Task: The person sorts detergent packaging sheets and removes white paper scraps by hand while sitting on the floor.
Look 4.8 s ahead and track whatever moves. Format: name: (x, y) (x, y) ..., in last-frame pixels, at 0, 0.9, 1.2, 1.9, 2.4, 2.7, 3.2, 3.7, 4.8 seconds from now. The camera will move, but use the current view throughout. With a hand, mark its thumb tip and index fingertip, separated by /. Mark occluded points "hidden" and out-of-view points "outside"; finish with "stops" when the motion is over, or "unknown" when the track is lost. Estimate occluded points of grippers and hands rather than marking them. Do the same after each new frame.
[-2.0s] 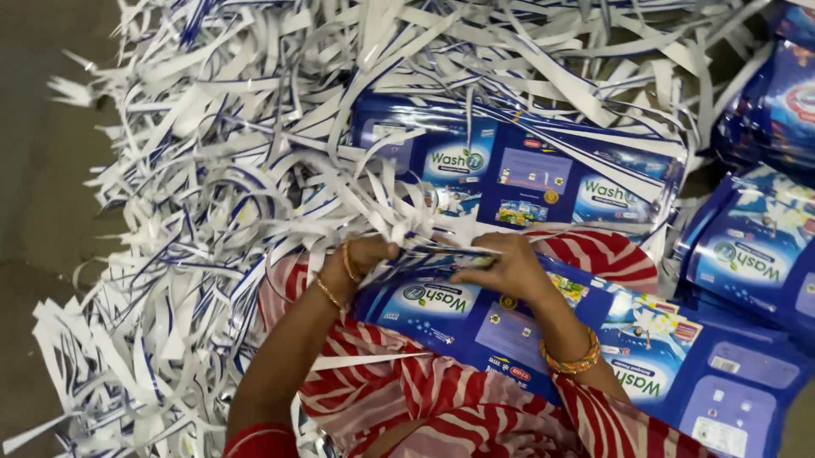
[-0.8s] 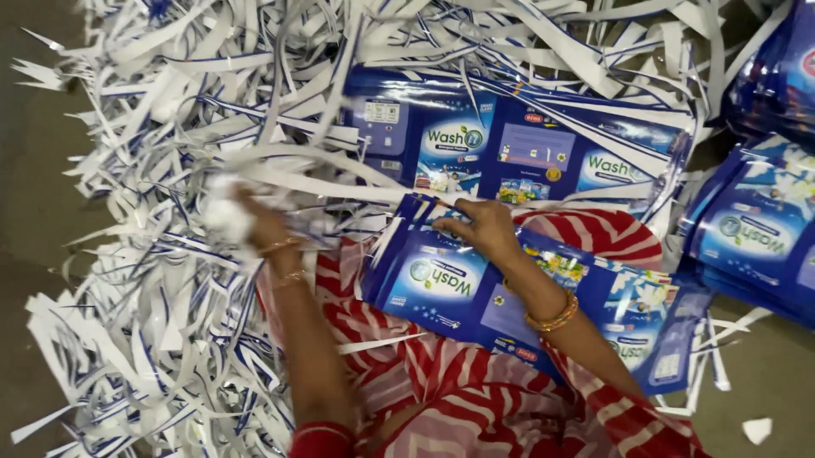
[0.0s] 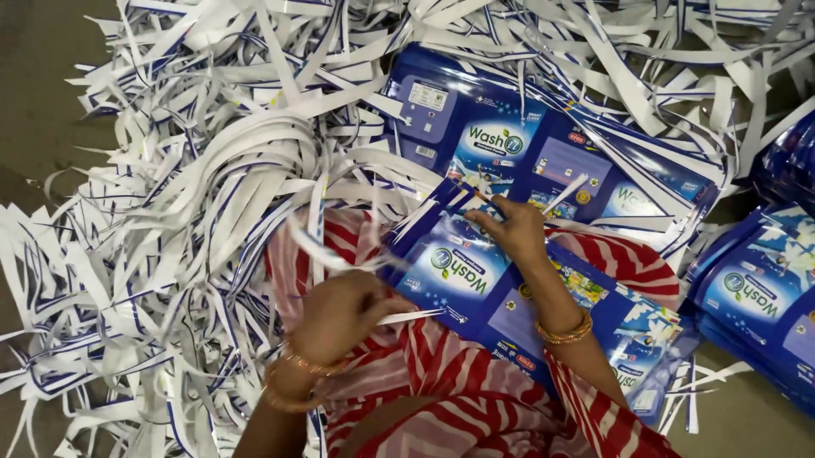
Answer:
stack of blue detergent packaging sheets: (528, 303) (518, 290) (525, 292) (516, 285) (517, 290) (519, 292) (517, 301) (536, 324) (526, 309)
thin white paper scrap: (325, 254) (310, 168) hidden hidden hidden hidden hidden hidden hidden
small white paper scrap: hidden hidden hidden (413, 217) (184, 145) hidden hidden hidden hidden
left hand: (399, 298)/(377, 291) (339, 184)/(340, 178) (187, 207)/(100, 210) (418, 228)/(416, 222) (204, 189)/(172, 180) (384, 226)/(373, 200) (304, 190)/(270, 172) (475, 338)/(486, 273) (449, 324)/(444, 321)
right hand: (467, 214)/(482, 209) (466, 212)/(486, 202) (470, 211)/(490, 206) (475, 213)/(492, 206) (477, 217)/(492, 215) (478, 219)/(494, 217) (480, 227)/(497, 222) (514, 300)/(508, 273) (506, 305)/(494, 281)

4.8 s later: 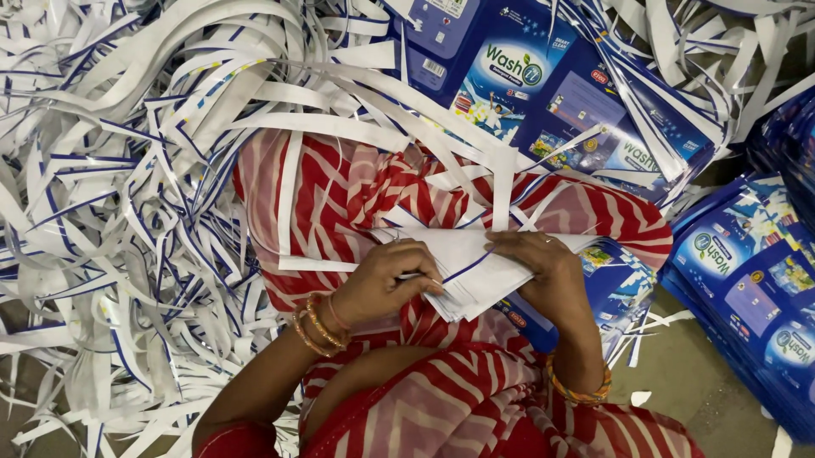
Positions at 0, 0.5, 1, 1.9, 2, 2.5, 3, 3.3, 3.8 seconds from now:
stack of blue detergent packaging sheets: (522, 280) (519, 276) (520, 298) (498, 345) (498, 345) (497, 351) (494, 346) stops
folded white paper scrap: hidden hidden hidden (468, 272) (465, 266) (452, 246) (452, 252) (443, 283) (446, 277)
left hand: (438, 287)/(431, 282) (199, 203)/(118, 170) (396, 237)/(403, 168) (478, 264)/(481, 263) (477, 256)/(480, 252) (461, 224)/(466, 220) (458, 246)/(477, 194) (435, 366)/(456, 303) (434, 308)/(437, 291)
right hand: (497, 270)/(490, 244) (503, 264)/(496, 238) (513, 285)/(499, 268) (514, 365)/(512, 347) (516, 369)/(512, 349) (524, 382)/(513, 367) (520, 376)/(506, 365) (513, 386)/(499, 363) (504, 376)/(495, 361)

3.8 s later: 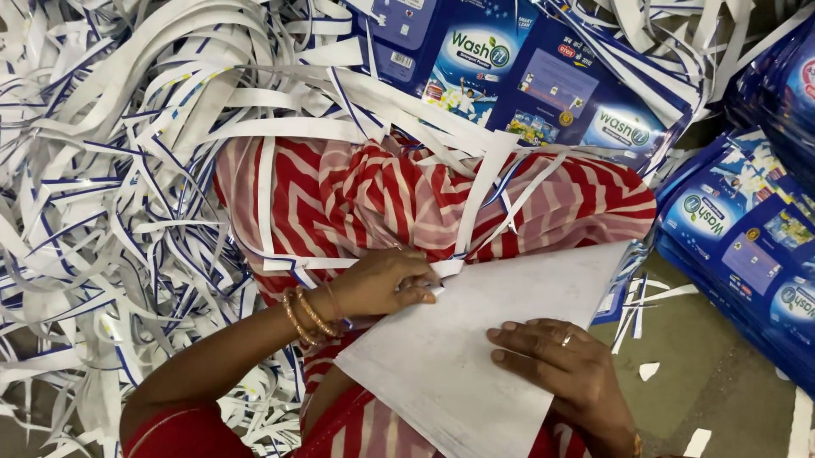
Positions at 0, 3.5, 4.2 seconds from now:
stack of blue detergent packaging sheets: (490, 333) (562, 267) (528, 246)
right hand: (508, 364)/(498, 350) (448, 185)/(438, 164) (479, 198)/(494, 143)

